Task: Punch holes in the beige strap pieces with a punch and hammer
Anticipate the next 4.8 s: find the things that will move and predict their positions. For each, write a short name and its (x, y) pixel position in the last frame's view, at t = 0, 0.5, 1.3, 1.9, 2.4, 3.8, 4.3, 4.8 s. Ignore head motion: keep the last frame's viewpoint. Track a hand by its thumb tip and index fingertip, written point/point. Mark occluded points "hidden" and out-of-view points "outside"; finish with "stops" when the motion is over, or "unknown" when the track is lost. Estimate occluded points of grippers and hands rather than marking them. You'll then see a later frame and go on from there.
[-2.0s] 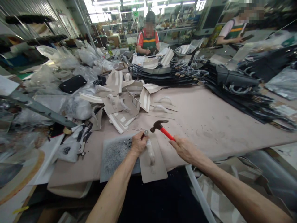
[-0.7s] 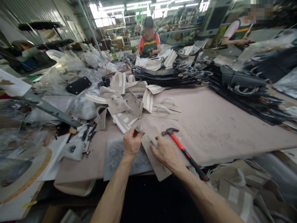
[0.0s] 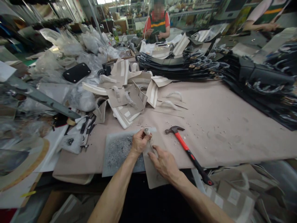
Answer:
red and black claw hammer: (187, 151) (187, 151) (187, 151) (185, 152) (208, 128) (187, 151) stops
metal hole punch: (145, 133) (147, 134) (148, 135) (149, 137) (150, 136) hidden hidden (142, 131)
left hand: (151, 135)/(150, 134) (153, 137)/(151, 135) (153, 139)/(153, 138) (153, 141)/(153, 140) (152, 141)/(153, 140) unknown
right hand: (150, 152)/(152, 146) (152, 149)/(151, 148) (157, 151)/(156, 145) (179, 146)/(182, 151) (190, 138)/(192, 143) unknown

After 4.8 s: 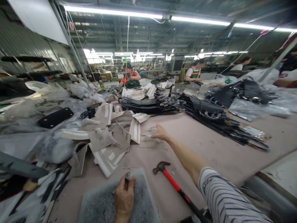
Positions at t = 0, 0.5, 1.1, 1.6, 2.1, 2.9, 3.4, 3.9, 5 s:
red and black claw hammer: (178, 188) (178, 188) (178, 188) (178, 188) (178, 188) (177, 190) (168, 178) (162, 183) (178, 197)
metal hole punch: (128, 178) (128, 178) (117, 178) (127, 177) (131, 175) (135, 178) (135, 178) (136, 180) (110, 164)
beige panel with strap handle: (152, 132) (151, 148) (143, 217) (144, 219) (144, 215) (146, 220) (146, 220) (146, 220) (131, 220)
left hand: (133, 178)/(131, 176) (133, 177)/(132, 176) (124, 177)/(123, 176) (135, 177)/(132, 175) (138, 178)/(136, 174) (139, 182)/(140, 177) (138, 183)/(140, 178) (139, 184)/(140, 180) (119, 164)/(118, 163)
right hand: (152, 137)/(157, 125) (155, 143)/(155, 144) (140, 205)/(143, 220) (143, 209)/(142, 188) (141, 210)/(138, 201) (176, 190)/(177, 183) (166, 186)/(170, 192) (164, 184)/(168, 190) (143, 203)/(140, 201)

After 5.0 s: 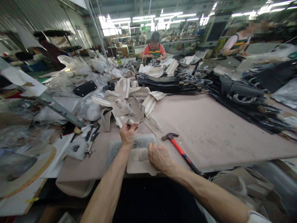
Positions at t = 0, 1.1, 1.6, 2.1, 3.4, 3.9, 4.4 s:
red and black claw hammer: (182, 153) (182, 153) (182, 153) (181, 156) (176, 152) stops
metal hole punch: (129, 123) (141, 140) (142, 140) (144, 140) (145, 142) (135, 138) hidden
beige panel with strap handle: (143, 160) (149, 167) (151, 165) (151, 166) (151, 166) (114, 188) outside
left hand: (136, 124)/(135, 124) (146, 142)/(145, 141) (146, 142)/(146, 140) (148, 143)/(148, 142) (148, 145)/(149, 144) (142, 140)/(140, 138) unknown
right hand: (153, 152)/(150, 151) (149, 159)/(150, 150) (153, 156)/(154, 149) (179, 157)/(180, 157) (174, 153)/(177, 156) unknown

